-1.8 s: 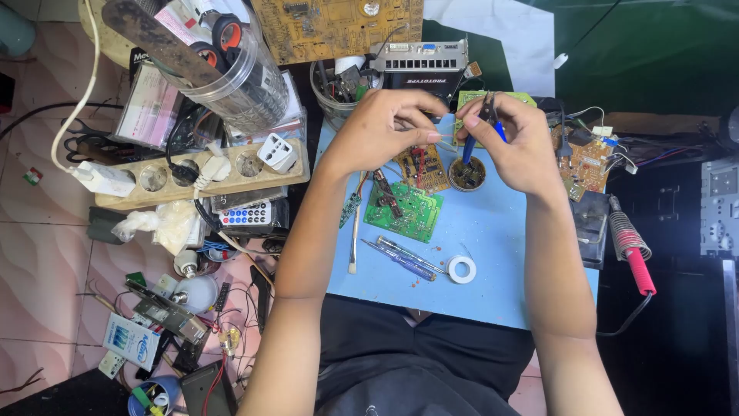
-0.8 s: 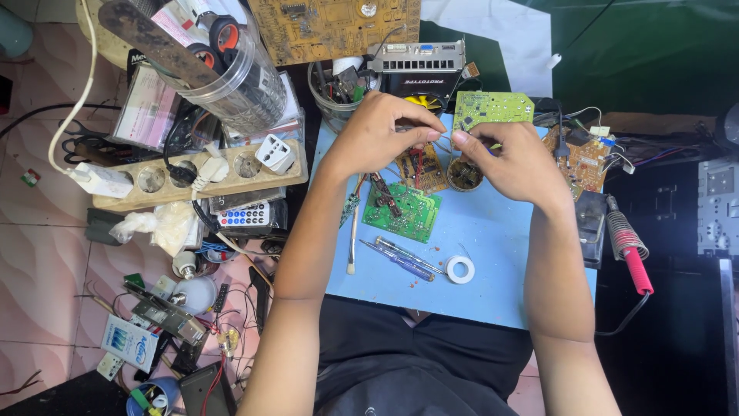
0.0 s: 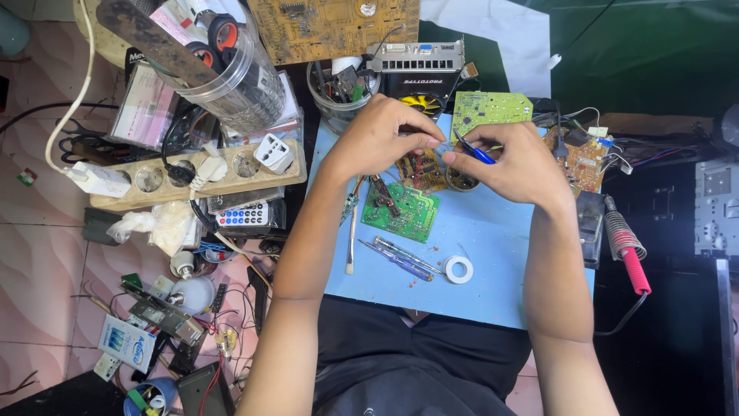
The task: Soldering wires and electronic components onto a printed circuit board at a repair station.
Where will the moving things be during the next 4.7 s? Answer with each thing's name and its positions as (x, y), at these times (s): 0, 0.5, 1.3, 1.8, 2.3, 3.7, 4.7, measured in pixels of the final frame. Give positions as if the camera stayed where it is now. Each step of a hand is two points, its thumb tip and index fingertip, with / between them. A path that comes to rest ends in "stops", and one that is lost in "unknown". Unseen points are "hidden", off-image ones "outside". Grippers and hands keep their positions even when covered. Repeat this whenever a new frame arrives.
blue-handled cutting pliers: (475, 150) (479, 149) (483, 145) (488, 140) (476, 138) (505, 131) (457, 151)
thin wire leads: (440, 149) (439, 157) (438, 155) (430, 135) (439, 130) (431, 133) (432, 112)
left hand: (438, 139)/(446, 140) (435, 148)/(445, 150) (433, 149)/(441, 151) (427, 143)/(440, 137) (436, 144)/(447, 123) (427, 133)/(439, 139) (430, 104)/(429, 102)
right hand: (447, 161)/(458, 153) (450, 168)/(464, 158) (459, 162)/(474, 161) (470, 146)/(475, 147) (448, 144)/(442, 126) (468, 121)/(469, 116) (423, 159)/(434, 159)

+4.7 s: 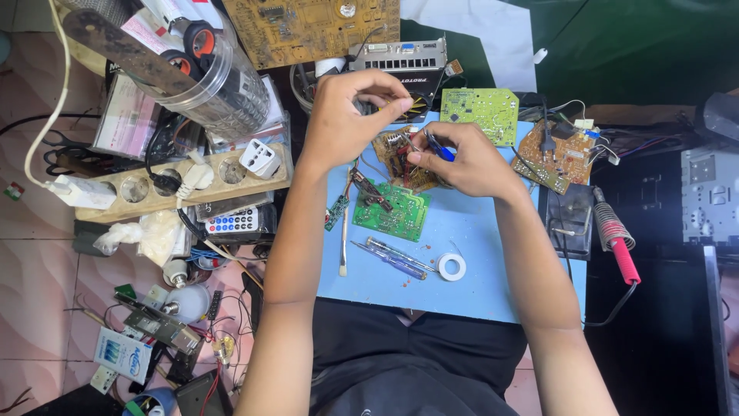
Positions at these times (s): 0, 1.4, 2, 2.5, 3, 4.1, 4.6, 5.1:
blue-handled cutting pliers: (441, 148) (472, 124) (468, 130) (463, 133) (477, 134) (482, 128) (480, 130) (475, 133)
thin wire leads: (413, 110) (422, 110) (419, 117) (423, 129) (431, 134) (438, 126) stops
left hand: (410, 102)/(410, 99) (406, 108)/(413, 99) (404, 115)/(413, 118) (416, 128)/(419, 129) (425, 140)/(430, 136) (425, 122)/(429, 122) stops
right hand: (408, 157)/(419, 156) (442, 121)/(440, 115) (442, 126)/(429, 115) (435, 131)/(431, 134) (445, 131)/(444, 133) (451, 123)/(451, 123) (446, 129)/(445, 124) (443, 128)/(443, 124)

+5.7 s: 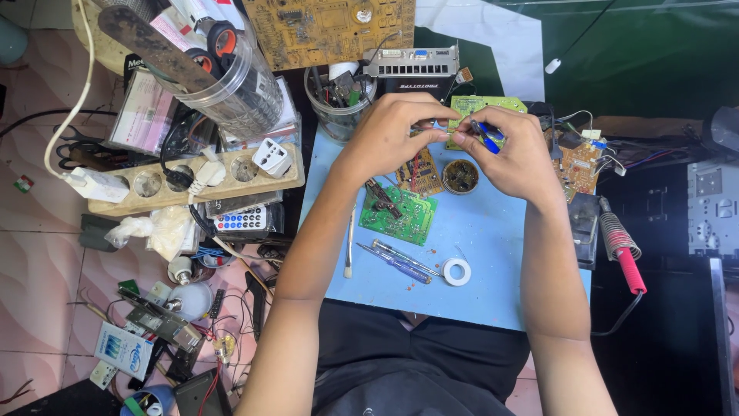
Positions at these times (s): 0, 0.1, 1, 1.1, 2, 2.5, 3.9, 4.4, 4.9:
blue-handled cutting pliers: (486, 139) (486, 138) (490, 136) (489, 136) (478, 145) (474, 144) stops
left hand: (447, 133)/(455, 123) (448, 131)/(453, 130) (442, 125)/(446, 127) (439, 120)/(446, 124) (440, 118)/(441, 123) (443, 125)/(447, 128) (444, 137)/(449, 138) (442, 136)/(448, 136) (441, 130)/(448, 136)
right hand: (455, 134)/(458, 130) (455, 134)/(460, 131) (465, 132)/(464, 122) (464, 134)/(465, 125) (447, 150)/(461, 155) (444, 147)/(459, 153) (449, 149)/(467, 162) (449, 142)/(471, 160) (447, 143)/(467, 159)

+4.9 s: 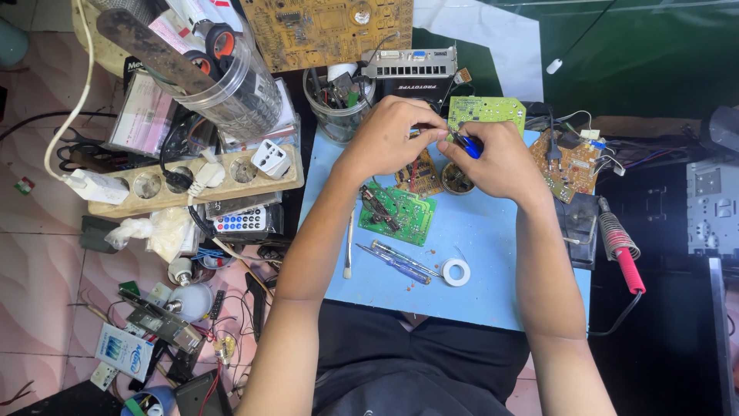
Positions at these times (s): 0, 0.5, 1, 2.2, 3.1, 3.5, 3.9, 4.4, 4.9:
right hand: (446, 144)/(465, 159) (448, 143)/(467, 159) (445, 141)/(465, 157) (438, 147)/(465, 168) (427, 152)/(452, 164) (433, 148)/(459, 164) (433, 144)/(458, 163) (434, 139)/(456, 163) (432, 144)/(452, 169)

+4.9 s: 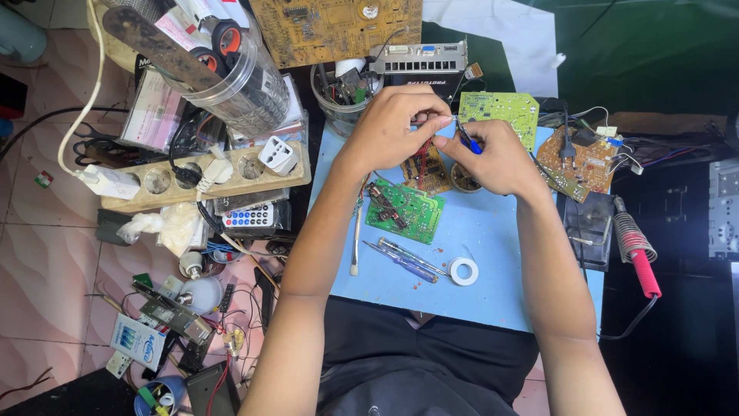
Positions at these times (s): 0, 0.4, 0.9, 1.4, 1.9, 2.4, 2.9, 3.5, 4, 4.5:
left hand: (440, 117)/(445, 123) (444, 120)/(447, 127) (442, 119)/(445, 126) (444, 115)/(446, 123) (450, 106)/(449, 114) (451, 107)/(451, 115) (453, 105)/(461, 109) (454, 107)/(459, 108) (452, 106)/(460, 109) (442, 111)/(454, 107)
right hand: (441, 140)/(461, 165) (441, 140)/(462, 171) (440, 137)/(462, 164) (436, 135)/(461, 159) (439, 128)/(456, 161) (443, 123)/(466, 158) (442, 136)/(460, 161) (442, 140)/(455, 166) (440, 134)/(452, 163) (451, 123)/(450, 140)

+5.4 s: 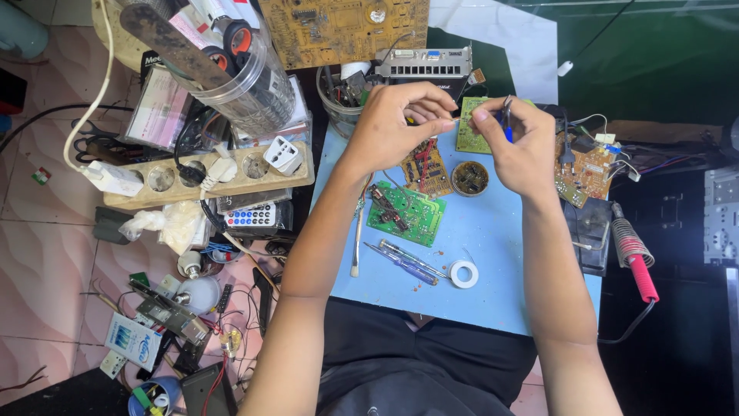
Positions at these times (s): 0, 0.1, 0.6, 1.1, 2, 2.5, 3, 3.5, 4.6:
blue-handled cutting pliers: (507, 125) (503, 126) (476, 138) (472, 147) (466, 152) (466, 151) (473, 154) hidden (424, 190)
thin wire leads: (454, 119) (450, 118) (445, 113) (450, 117) (452, 122) (454, 125) (445, 116) (432, 118) (441, 124)
left hand: (447, 122)/(455, 110) (445, 118)/(453, 106) (444, 113)/(448, 100) (449, 120)/(449, 106) (447, 124)/(452, 105) (452, 127)/(455, 110) (445, 118)/(444, 101) (425, 117)/(442, 108) (445, 127)/(449, 111)
right hand: (478, 108)/(473, 115) (474, 111)/(470, 118) (451, 137)/(459, 146) (438, 139)/(470, 163) (484, 113)/(450, 171) (479, 114)/(454, 173) (479, 103)/(456, 162) (441, 155)/(436, 157) (422, 176)/(418, 139)

